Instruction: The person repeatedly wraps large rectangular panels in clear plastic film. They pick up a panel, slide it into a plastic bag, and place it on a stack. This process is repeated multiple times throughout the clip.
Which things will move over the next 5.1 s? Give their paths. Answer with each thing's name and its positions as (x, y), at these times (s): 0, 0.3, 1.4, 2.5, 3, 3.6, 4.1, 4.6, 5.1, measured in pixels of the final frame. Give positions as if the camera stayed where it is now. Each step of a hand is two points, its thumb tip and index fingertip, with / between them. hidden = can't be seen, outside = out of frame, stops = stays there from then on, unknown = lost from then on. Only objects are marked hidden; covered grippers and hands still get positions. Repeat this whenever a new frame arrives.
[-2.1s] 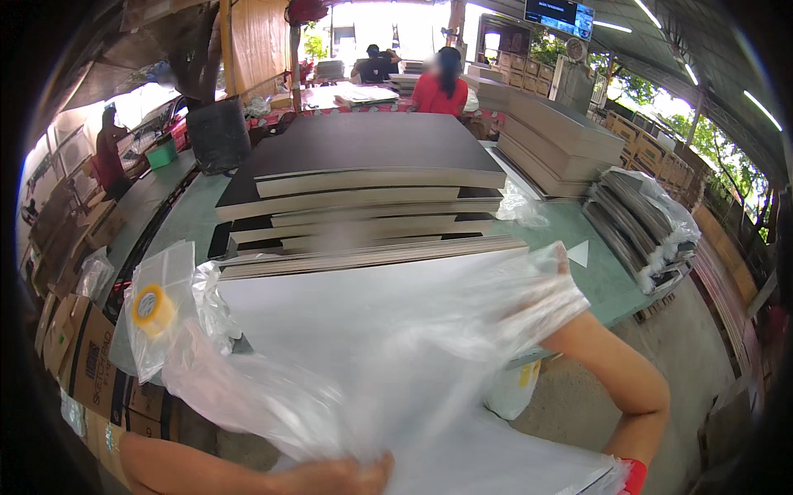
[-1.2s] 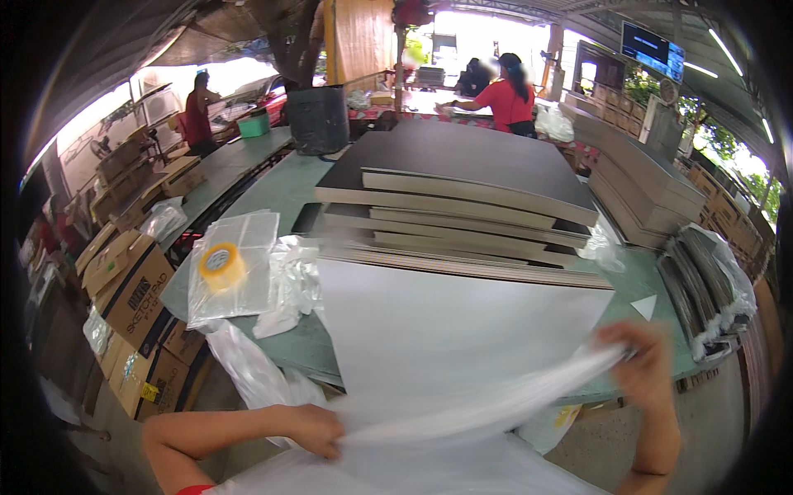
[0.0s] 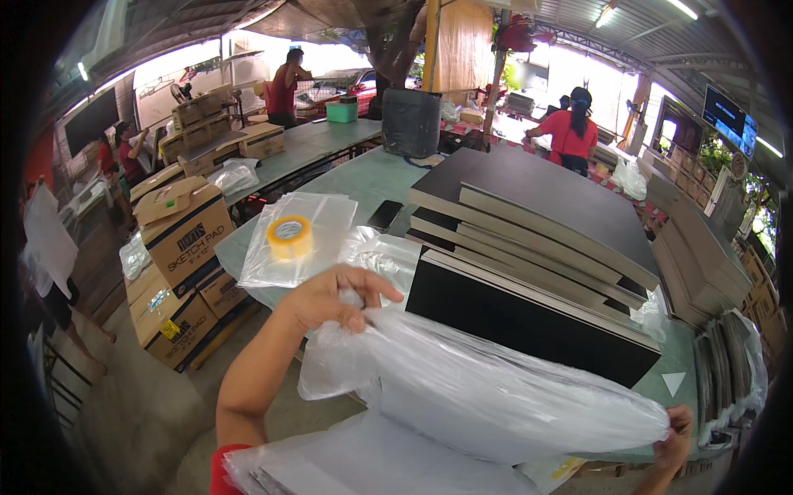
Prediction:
black and white panel: (477, 402) (475, 432) (466, 482) stops
clear plastic bag: (508, 386) (475, 432) (466, 482) stops
clear plastic bag: hidden hidden hidden hidden (552, 397) (515, 404) (507, 375) (541, 390) (475, 460)
bunch of clear plastic bags: (337, 361) (334, 415) (435, 388) (453, 384) (401, 406) (371, 344) (366, 361) (392, 371) (431, 404)
left hand: (364, 334)/(392, 304) (358, 421)/(363, 413) (519, 428)/(533, 390) (484, 436)/(504, 394) (354, 395)/(364, 388) (461, 416)/(462, 396) (391, 302)/(389, 286) (503, 416)/(505, 410) (380, 493)/outside
right hand: (660, 434)/(665, 415) (542, 454)/(543, 449) (471, 442)/(461, 422) (487, 436)/(494, 426) (629, 394)/(620, 393) (529, 415)/(526, 418) (547, 422)/(540, 420) (545, 422)/(528, 425) (523, 480)/(533, 475)

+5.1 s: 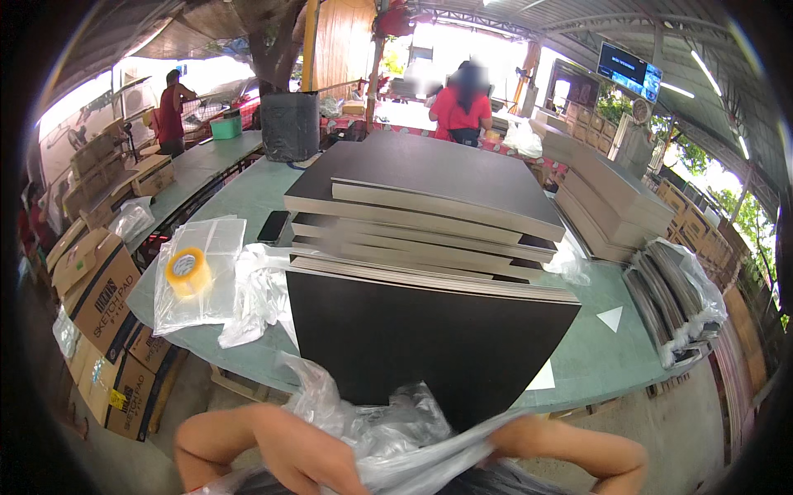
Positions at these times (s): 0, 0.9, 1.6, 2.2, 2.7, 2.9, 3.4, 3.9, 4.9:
black and white panel: (419, 346) (419, 346) (419, 346) (417, 376) (418, 447) (404, 471) (401, 482) (424, 494) (424, 494)
clear plastic bag: (415, 455) (495, 401) (339, 378) (412, 367) (417, 450) (404, 471) (402, 481) (424, 494) (424, 494)
bunch of clear plastic bags: (341, 415) (287, 365) (250, 411) (254, 403) (258, 406) (260, 407) (262, 409) (380, 399) (375, 416)
left hand: outside (328, 470)/(352, 454) (201, 307)/(193, 295) (267, 334)/(275, 305) (306, 435)/(304, 427) (307, 438)/(305, 430) (346, 473)/(367, 472) (417, 411)/(421, 368) (410, 434)/(413, 385)
right hand: (481, 456)/(491, 447) (557, 356)/(556, 339) (528, 386)/(524, 352) (604, 366)/(608, 347) (498, 420)/(494, 417) (482, 416)/(482, 416) (463, 483)/(447, 473) (409, 417)/(406, 387) (424, 425)/(418, 415)

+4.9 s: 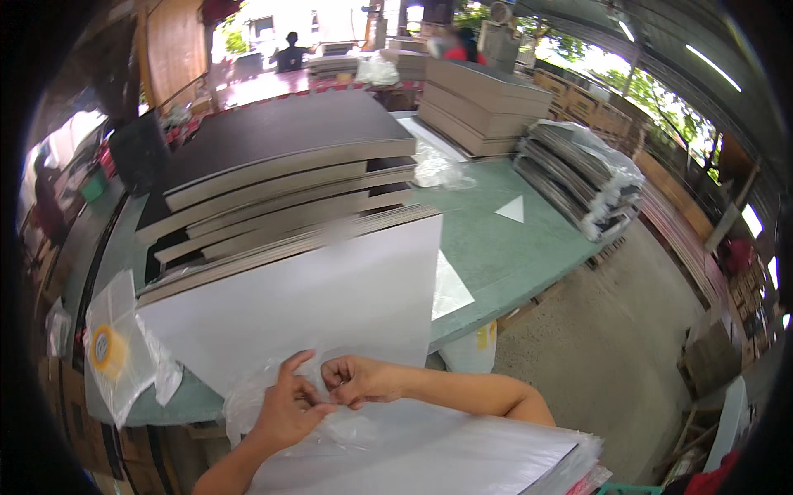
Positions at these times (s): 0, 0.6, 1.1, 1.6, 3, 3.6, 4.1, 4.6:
clear plastic bag: hidden hidden (333, 395) (363, 344) (306, 351) (327, 397) (374, 373) (378, 368)
bunch of clear plastic bags: (291, 408) (283, 405) (270, 406) (211, 440) (198, 408) (223, 398) (225, 419) (212, 428)
left hand: (331, 413)/(309, 364) (339, 410)/(321, 374) (335, 397)/(333, 366) (177, 436)/(175, 430) (366, 426)/(357, 400) (303, 411)/(310, 404) (285, 442)/(285, 423) (276, 473)/(290, 458)
right hand: (341, 399)/(334, 390) (325, 397)/(341, 402) (339, 371)/(353, 380) (482, 266)/(476, 276) (365, 425)/(378, 421) (378, 419)/(369, 412) (437, 333)/(429, 307) (480, 301)/(477, 293)

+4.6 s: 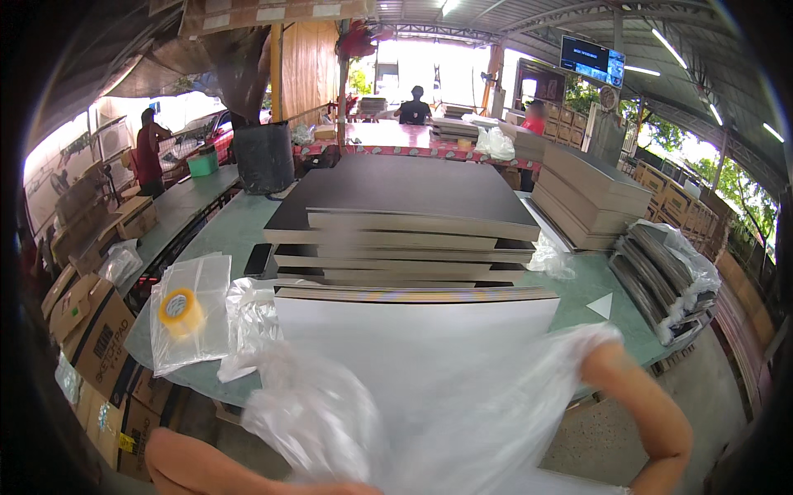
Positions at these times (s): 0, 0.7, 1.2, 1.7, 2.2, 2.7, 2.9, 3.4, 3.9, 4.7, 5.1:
black and white panel: (409, 365) (409, 365) (409, 365) (409, 365) (421, 363) (415, 396) (423, 437) (509, 457) (471, 494) (429, 491) (429, 491)
clear plastic bag: (477, 408) (424, 423) (462, 359) (481, 402) (415, 328) (414, 386) (424, 435) (521, 458) outside (429, 491) (429, 491)
bunch of clear plastic bags: (310, 415) (246, 358) (260, 353) (266, 413) (273, 403) (269, 405) (294, 449) (356, 418) (366, 412) (377, 404) (397, 416)
left hand: (353, 469)/(371, 461) (303, 380)/(299, 375) (341, 433)/(344, 422) (312, 464)/(312, 452) (282, 326)/(295, 282) (258, 362)/(272, 335) (300, 409)/(304, 400) (320, 434)/(323, 411) (350, 452)/(348, 451) (347, 386)/(343, 372) (374, 397)/(361, 375)
right hand: (567, 377)/(566, 370) (532, 492)/(513, 466) (563, 354)/(557, 342) (589, 311)/(596, 305) (575, 342)/(567, 297) (600, 373)/(591, 363) (525, 433)/(516, 421) (545, 437)/(530, 444) (439, 465)/(442, 459) (449, 438)/(432, 407) (458, 421)/(450, 414)

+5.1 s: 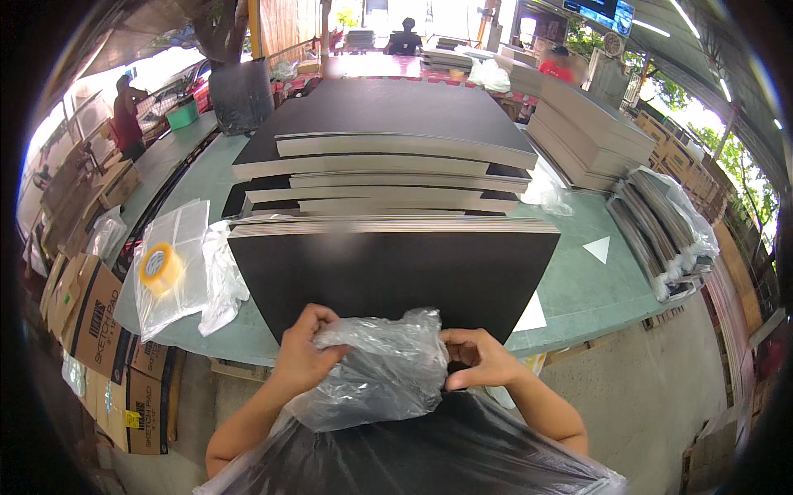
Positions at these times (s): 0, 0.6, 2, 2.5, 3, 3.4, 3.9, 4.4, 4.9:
clear plastic bag: hidden (409, 368) (357, 320) (373, 394) (434, 382) (439, 304) (502, 363) (396, 328) (448, 346)
bunch of clear plastic bags: (372, 369) (391, 388) (260, 328) (306, 383) (279, 371) (365, 371) (319, 369) (269, 351) (267, 360)
left hand: (346, 346)/(330, 321) (400, 362)/(382, 365) (374, 399)/(368, 375) (349, 363)/(362, 369) (335, 427)/(336, 416) (325, 405)/(326, 391) (338, 432)/(340, 422) (306, 362)/(307, 359) (299, 392)/(297, 373)
right hand: (441, 374)/(432, 364) (429, 347)/(421, 354) (436, 402)/(431, 388) (419, 436)/(415, 432) (491, 388)/(494, 350) (545, 303)/(540, 287) (559, 284)/(560, 264) (564, 259)/(562, 228) (606, 246)/(612, 218)

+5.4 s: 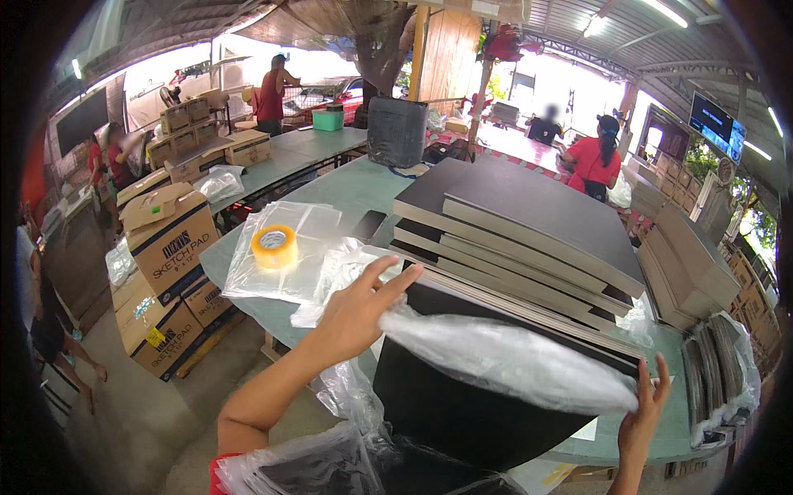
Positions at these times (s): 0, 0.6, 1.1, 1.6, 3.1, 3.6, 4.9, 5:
black and white panel: (496, 377) (489, 417) (427, 476) (429, 480) outside (468, 490) stops
clear plastic bag: (508, 361) (502, 401) (428, 476) (430, 480) outside (468, 490) stops
bunch of clear plastic bags: (347, 390) (350, 401) (337, 401) (344, 398) (340, 399) (489, 416) (446, 401) (446, 395)
left hand: (393, 307)/(414, 271) (337, 355)/(370, 325) (350, 422)/(351, 415) (382, 464)/(394, 464) (384, 474)/(396, 472) (461, 404)/(465, 394) (447, 421)/(439, 414) (400, 366)/(394, 365)
right hand: (642, 403)/(648, 363) (634, 439)/(636, 421) (497, 481)/(498, 479) outside/(460, 484) (461, 494)/(458, 481) (472, 430)/(471, 418) (492, 423)/(488, 446) (516, 428)/(508, 449)

